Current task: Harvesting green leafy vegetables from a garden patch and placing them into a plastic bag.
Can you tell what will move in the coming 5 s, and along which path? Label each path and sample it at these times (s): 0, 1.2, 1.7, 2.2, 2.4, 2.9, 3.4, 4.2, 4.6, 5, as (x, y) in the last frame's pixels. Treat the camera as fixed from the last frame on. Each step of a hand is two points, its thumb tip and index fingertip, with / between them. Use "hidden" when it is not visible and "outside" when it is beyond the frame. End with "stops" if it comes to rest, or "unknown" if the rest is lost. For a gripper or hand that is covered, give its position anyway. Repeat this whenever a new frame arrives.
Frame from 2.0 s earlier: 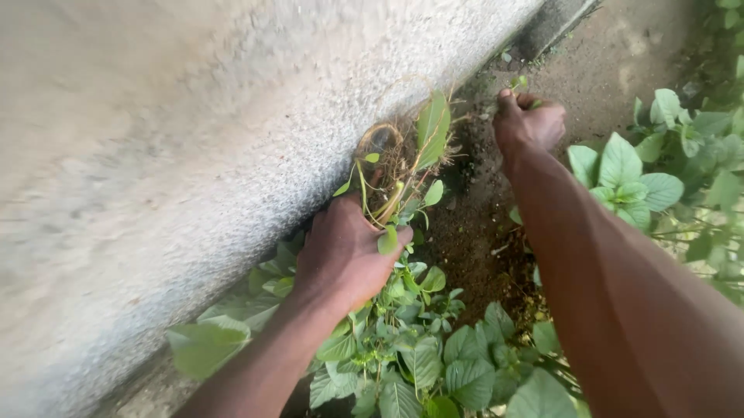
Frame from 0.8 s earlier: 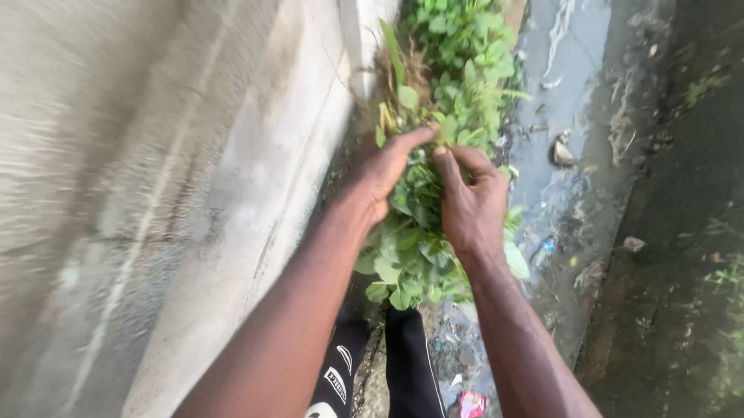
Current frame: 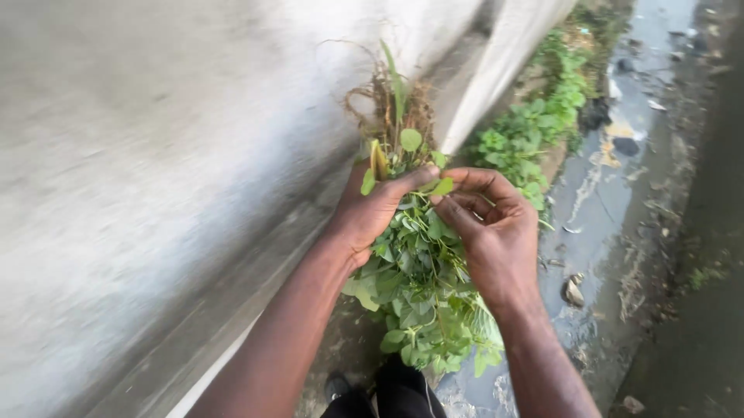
thick bunch of leafy greens with roots: (416, 232) (181, 396) outside outside outside outside outside outside outside outside
left hand: (433, 173)/(428, 162) (142, 385)/(140, 364) outside outside outside outside outside outside outside outside
right hand: (444, 200)/(453, 176) (152, 391)/(133, 386) outside (129, 391)/(125, 393) (132, 384)/(129, 384) (154, 406)/(212, 392) (125, 408)/outside outside/(142, 396) outside outside

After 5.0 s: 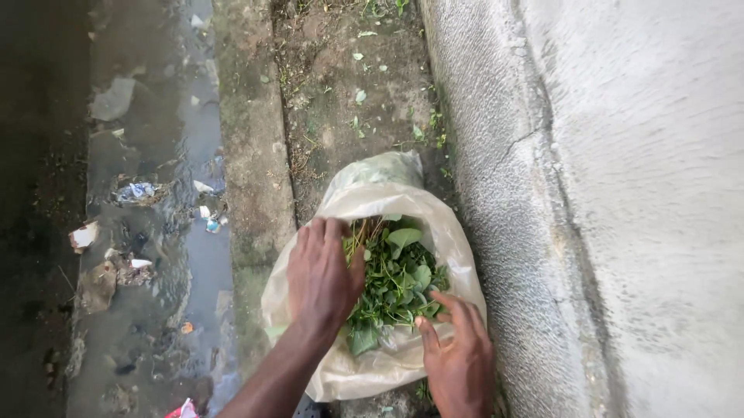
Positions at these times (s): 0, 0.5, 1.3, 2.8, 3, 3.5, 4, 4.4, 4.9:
thick bunch of leafy greens with roots: (389, 276) (392, 219) (401, 224) (513, 269) (501, 300) (444, 291) (467, 265) stops
translucent plastic bag: (374, 284) (394, 225) (404, 242) (567, 282) (594, 322) (504, 330) (571, 322) (526, 294) (487, 237)
left hand: (363, 250)/(346, 238) (406, 140)/(397, 113) (415, 148)/(408, 144) (526, 144)/(500, 133) (535, 162)/(572, 127) (549, 250)/(552, 275) (600, 271)/(646, 305) (601, 283)/(641, 303) (537, 141)/(519, 223)
right hand: (418, 321)/(428, 294) (449, 273)/(465, 286) (483, 290)/(477, 288) (629, 372)/outside outside/(734, 407) (527, 367)/(569, 364) (475, 393)/(528, 386) (433, 227)/(446, 244) (430, 325)/(453, 311)

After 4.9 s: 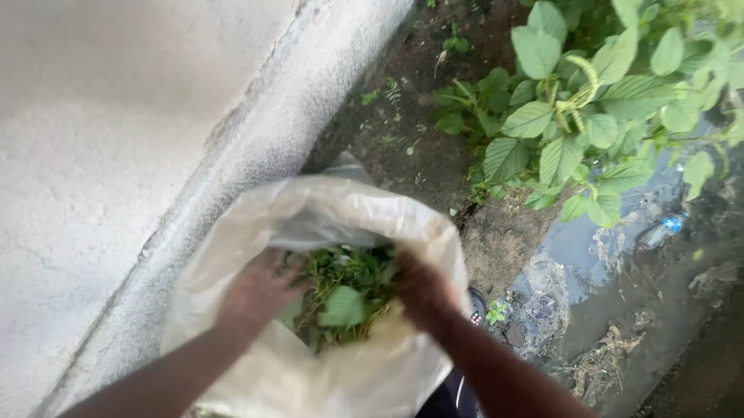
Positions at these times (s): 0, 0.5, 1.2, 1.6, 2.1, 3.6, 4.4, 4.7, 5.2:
translucent plastic bag: (325, 302) (325, 294) (281, 263) stops
slender bunch of greens with long taproot: hidden hidden hidden hidden hidden (499, 234) (483, 230) (479, 234) (477, 236)
left hand: (245, 293)/(309, 273) (311, 263)/(347, 233) (462, 190)/(444, 179) (472, 235)/(452, 221) (428, 228)/(410, 225) (466, 207)/(455, 194) (471, 174)/(465, 173) (470, 169)/(460, 168) (484, 160)/(470, 159)
right hand: (405, 315)/(391, 293) (389, 288)/(379, 255) (512, 217)/(497, 187) (570, 220)/(562, 177) (561, 226)/(558, 206) (504, 184)/(498, 176) (488, 193)/(494, 195) (489, 194)/(498, 197) (485, 199)/(488, 204)

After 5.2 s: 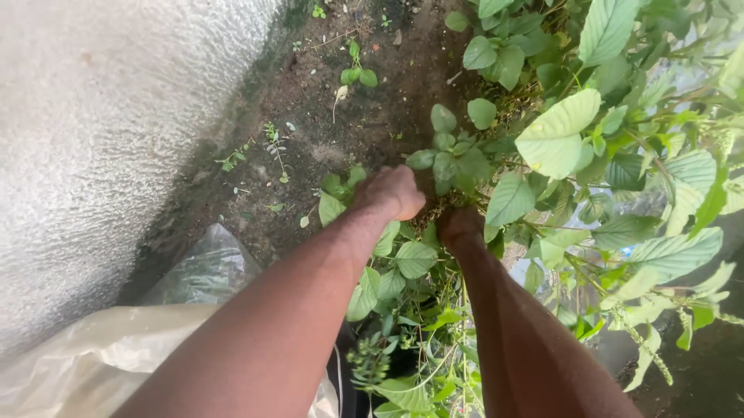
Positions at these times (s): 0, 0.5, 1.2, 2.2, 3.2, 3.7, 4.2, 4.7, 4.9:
slender bunch of greens with long taproot: (418, 284) (421, 279) (460, 207) (303, 159) (303, 194) (306, 188) (308, 182) (361, 181) (395, 153)
left hand: (419, 202)/(405, 195) (412, 204)/(401, 197) (450, 40)/(465, 105) (369, 43)/(357, 45) (385, 114)/(372, 119) (386, 120)/(373, 121) (383, 108)/(367, 113) (409, 74)/(380, 116) (430, 16)/(416, 57)
right hand: (444, 217)/(448, 222) (448, 220)/(457, 224) (486, 81)/(446, 107) (406, 227)/(401, 262) (392, 218)/(412, 244) (411, 221)/(417, 232) (428, 249)/(432, 258) (484, 124)/(453, 165) (475, 66)/(440, 88)

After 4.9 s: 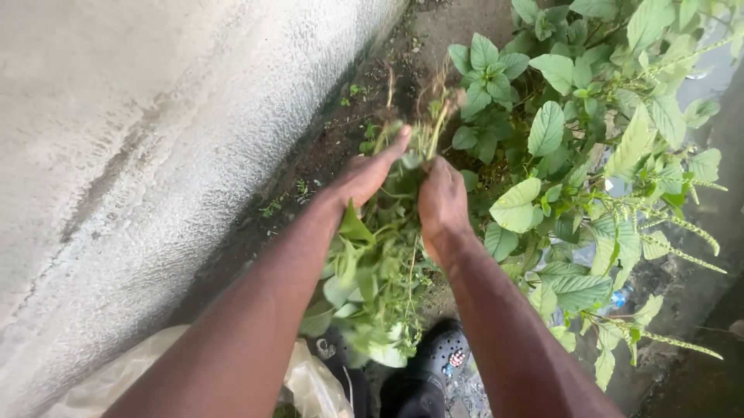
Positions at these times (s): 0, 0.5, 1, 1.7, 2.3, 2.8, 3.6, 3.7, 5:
slender bunch of greens with long taproot: (384, 232) (360, 232) (304, 237) (300, 249) (302, 248) (326, 250) (326, 255) (327, 254) (324, 279)
left hand: (401, 137)/(397, 157) (379, 148)/(366, 162) (351, 158)/(341, 170) (360, 181)/(337, 183) (360, 187)/(340, 196) (368, 171)/(366, 199) (351, 185)/(351, 194) (352, 187)/(351, 196) (356, 209)/(350, 215)
right hand: (438, 165)/(415, 180) (412, 191)/(414, 169) (404, 246)/(395, 223) (377, 252)/(399, 234) (381, 226)/(374, 233) (376, 173)/(362, 171) (402, 256)/(401, 244) (405, 252)/(399, 244) (406, 301)/(407, 311)

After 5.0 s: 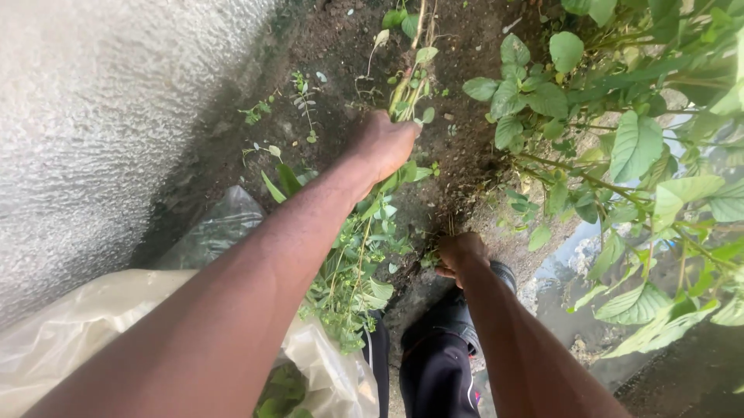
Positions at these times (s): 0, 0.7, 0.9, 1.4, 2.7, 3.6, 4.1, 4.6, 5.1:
slender bunch of greens with long taproot: (364, 215) (362, 220) (370, 214) (403, 209) (379, 212) (373, 212) (433, 213) (446, 238) (412, 250)
left hand: (412, 133)/(402, 140) (435, 151)/(408, 142) (449, 150)/(423, 144) (470, 131)/(447, 151) (401, 137)/(386, 150) (382, 138)/(372, 155) (465, 117)/(441, 136) (424, 179)/(430, 182) (397, 180)/(406, 215)
right hand: (445, 242)/(444, 251) (426, 233)/(422, 239) (435, 231)/(432, 237) (509, 142)/(481, 147) (474, 169)/(466, 167) (433, 191)/(431, 197) (442, 170)/(443, 156) (468, 192)/(466, 181) (458, 191)/(438, 162)

